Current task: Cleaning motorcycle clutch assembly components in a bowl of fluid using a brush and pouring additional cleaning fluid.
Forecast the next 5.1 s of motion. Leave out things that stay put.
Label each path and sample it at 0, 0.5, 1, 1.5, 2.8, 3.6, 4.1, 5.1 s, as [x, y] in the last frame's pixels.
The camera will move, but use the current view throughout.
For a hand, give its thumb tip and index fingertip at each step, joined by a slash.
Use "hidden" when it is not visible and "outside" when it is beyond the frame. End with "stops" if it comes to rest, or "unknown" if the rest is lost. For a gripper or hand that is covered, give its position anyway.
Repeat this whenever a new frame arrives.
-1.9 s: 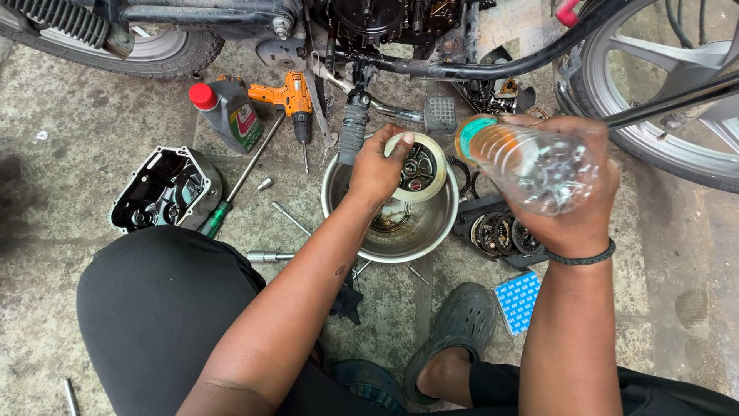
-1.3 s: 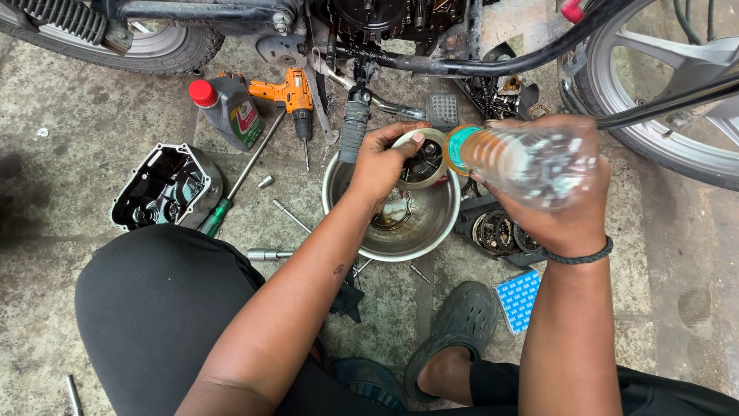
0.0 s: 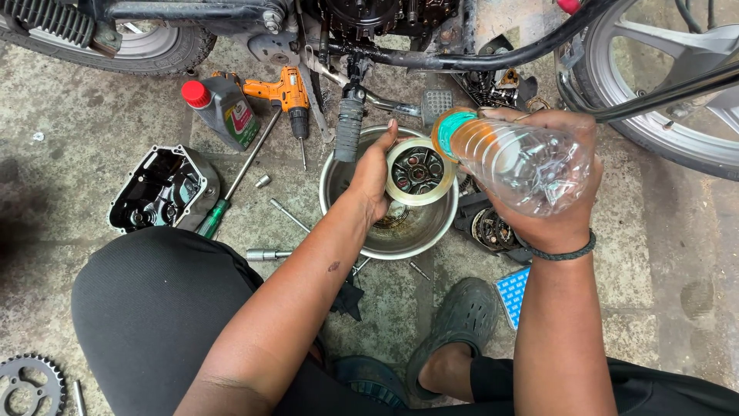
silver clutch hub: [418, 170] [421, 159] [415, 153] [426, 160] [385, 194] [401, 198] [396, 180] [392, 196]
clear plastic bottle with teal cap: [514, 155] [521, 137] [546, 179] [580, 171] [458, 259] [460, 262] [460, 262] [506, 213]
left hand: [391, 122]/[415, 143] [402, 126]/[419, 127] [424, 146]/[432, 130] [422, 186]/[457, 166] [369, 179]/[371, 176] [372, 170]/[402, 176] [403, 173]/[390, 169] [388, 166]/[397, 167]
right hand: [461, 168]/[527, 126] [464, 159]/[530, 122] [551, 172]/[571, 177] [588, 163]/[598, 170] [478, 254]/[452, 252] [448, 298]/[434, 300] [396, 291]/[394, 291] [493, 214]/[518, 210]

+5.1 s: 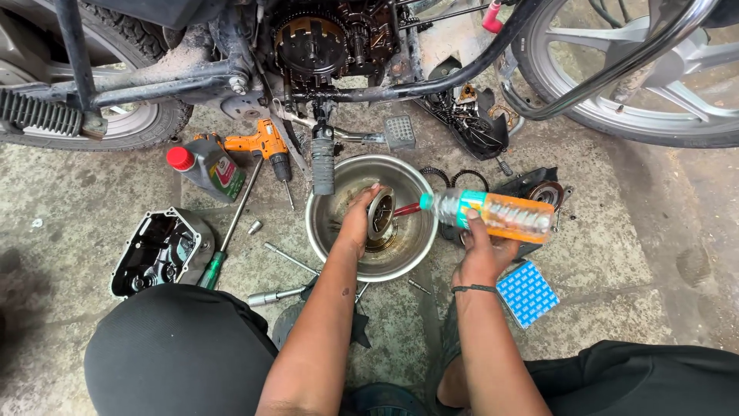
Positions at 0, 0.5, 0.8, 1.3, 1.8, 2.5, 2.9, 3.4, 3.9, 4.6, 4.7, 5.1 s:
silver clutch hub: [381, 214] [383, 212] [384, 207] [388, 210] [396, 214] [396, 223] [393, 224] [399, 225] [392, 234] [397, 232] [401, 229] [409, 220]
clear plastic bottle with teal cap: [487, 214] [462, 207] [460, 209] [463, 207] [462, 206] [454, 206] [446, 212] [443, 208] [431, 218] [419, 217] [422, 212] [441, 192]
left hand: [373, 185]/[381, 186] [379, 185]/[380, 185] [383, 184]/[392, 182] [383, 185]/[397, 184] [399, 198]/[411, 199] [402, 194]/[413, 208] [401, 197]/[410, 219] [403, 195]/[417, 214] [403, 190]/[417, 223] [417, 199]/[419, 198] [418, 194]/[411, 195] [413, 193]/[429, 201]
right hand: [476, 216]/[498, 209] [433, 212]/[466, 193] [433, 215]/[469, 197] [433, 211]/[470, 192] [434, 218]/[465, 189] [422, 220]/[456, 184] [418, 229]/[450, 191] [414, 228]/[449, 186] [403, 236]/[432, 195] [403, 236]/[412, 200] [407, 230]/[416, 194] [423, 210]/[438, 170]

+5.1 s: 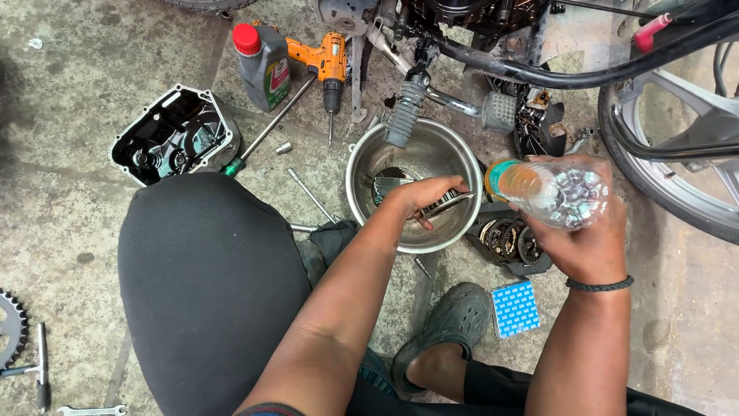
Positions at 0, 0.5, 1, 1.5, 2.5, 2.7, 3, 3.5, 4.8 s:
silver clutch hub: [443, 205] [441, 206] [448, 206] [449, 201] [438, 199] [444, 200] [451, 176] [456, 177] [445, 171]
left hand: [460, 179]/[467, 192] [456, 189]/[471, 193] [452, 180]/[465, 188] [452, 172]/[462, 188] [455, 175]/[457, 181] [456, 171]/[456, 176] [469, 190]/[444, 167] [464, 183]/[451, 171] [448, 150]/[441, 147]
right hand: [511, 202]/[549, 167] [514, 213]/[556, 177] [506, 208]/[551, 174] [514, 206]/[555, 174] [517, 205]/[568, 175] [511, 207]/[561, 176] [517, 199]/[559, 172] [520, 190]/[575, 169] [522, 194]/[566, 169]

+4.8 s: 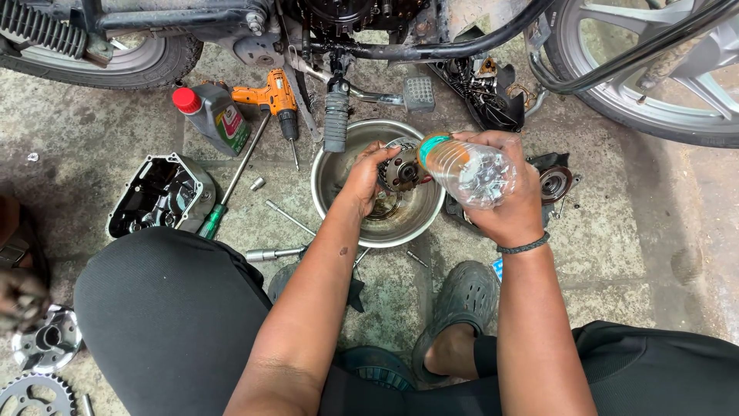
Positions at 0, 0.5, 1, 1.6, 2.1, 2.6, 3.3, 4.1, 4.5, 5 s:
silver clutch hub: [400, 169] [398, 165] [398, 163] [407, 164] [406, 164] [405, 166] [409, 153] [442, 133] [409, 204] [394, 203]
clear plastic bottle with teal cap: [464, 169] [460, 172] [461, 172] [499, 159] [497, 158] [501, 157] [510, 152] [468, 245] [454, 261] [459, 260]
left hand: [395, 149]/[391, 147] [387, 141]/[389, 148] [386, 139]/[386, 145] [414, 172]/[402, 159] [411, 162]/[398, 155] [414, 162]/[398, 158] [406, 153]/[397, 148] [447, 157]/[431, 132] [416, 218]/[424, 197] [398, 208]/[390, 189]
right hand: [446, 177]/[477, 144] [440, 181]/[470, 146] [442, 182]/[468, 148] [462, 166]/[508, 134] [464, 159]/[509, 131] [469, 160]/[509, 132] [469, 164]/[509, 136] [485, 234]/[461, 235] [468, 246]/[447, 251] [472, 245]/[452, 253]

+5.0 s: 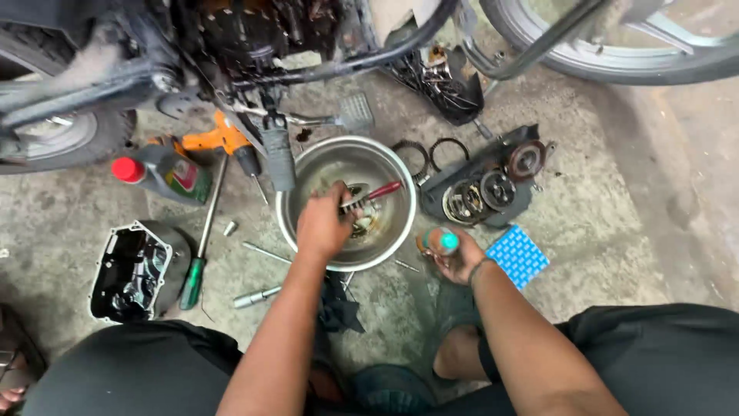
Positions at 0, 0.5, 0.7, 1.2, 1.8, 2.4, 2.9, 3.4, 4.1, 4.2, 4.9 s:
silver clutch hub: [351, 205] [355, 193] [400, 164] [575, 217] [528, 246] [518, 249] stops
clear plastic bottle with teal cap: [436, 242] [425, 226] stops
dark round clutch pressure plate: [497, 190] [497, 190] [497, 190] [497, 190] [497, 190] [497, 190] [497, 190] [497, 190] [499, 188] [499, 186] [286, 206]
red-handled paintbrush: [378, 193] [378, 193] [378, 193] [378, 193] [378, 193] [378, 193] [378, 193] [378, 193] [378, 193] [378, 193] [337, 188]
left hand: [356, 209]/[343, 192] [356, 209]/[355, 188] [409, 195]/[416, 175] [518, 222]/[547, 188] [328, 254]/[327, 221] [338, 269]/[347, 229] [329, 283]/[332, 240] [322, 269]/[323, 227] [342, 266]/[343, 228] [350, 259]/[349, 223] [279, 182]/[278, 183]
right hand: [449, 222]/[431, 235] [490, 172]/[497, 179] [495, 143]/[506, 148] [602, 223]/[604, 229] [550, 247]/[561, 243] [503, 209]/[503, 191] [496, 211]/[495, 190] [533, 185]/[529, 171] [508, 202]/[511, 184] [515, 188]/[512, 179] [338, 193]/[348, 190]

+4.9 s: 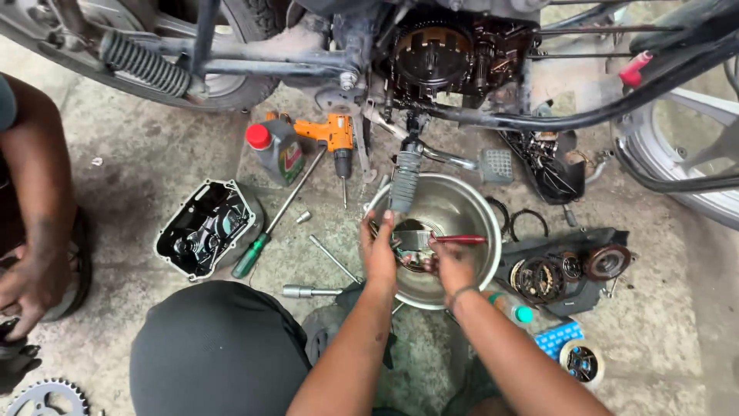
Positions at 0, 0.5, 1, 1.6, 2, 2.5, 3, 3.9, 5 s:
dark round clutch pressure plate: [379, 237] [395, 237] [403, 237] [407, 256] [396, 240] [389, 230] [388, 222] [397, 223] [472, 213]
red-handled paintbrush: [434, 239] [443, 242] [468, 236] [447, 252] [453, 228] [438, 246] [430, 272] [432, 252] hidden
left hand: [386, 216]/[377, 212] [370, 210]/[385, 205] [384, 211]/[404, 212] [403, 221]/[417, 233] [389, 211]/[404, 224] [371, 209]/[381, 200] [359, 206]/[397, 210] [376, 203]/[405, 209] [454, 199]/[467, 202]
right hand: [424, 239]/[431, 238] [438, 236]/[447, 241] [459, 231]/[464, 221] [429, 249]/[417, 233] [428, 235]/[427, 223] [416, 255]/[414, 245] [410, 258]/[405, 246] [417, 261]/[406, 246] unknown

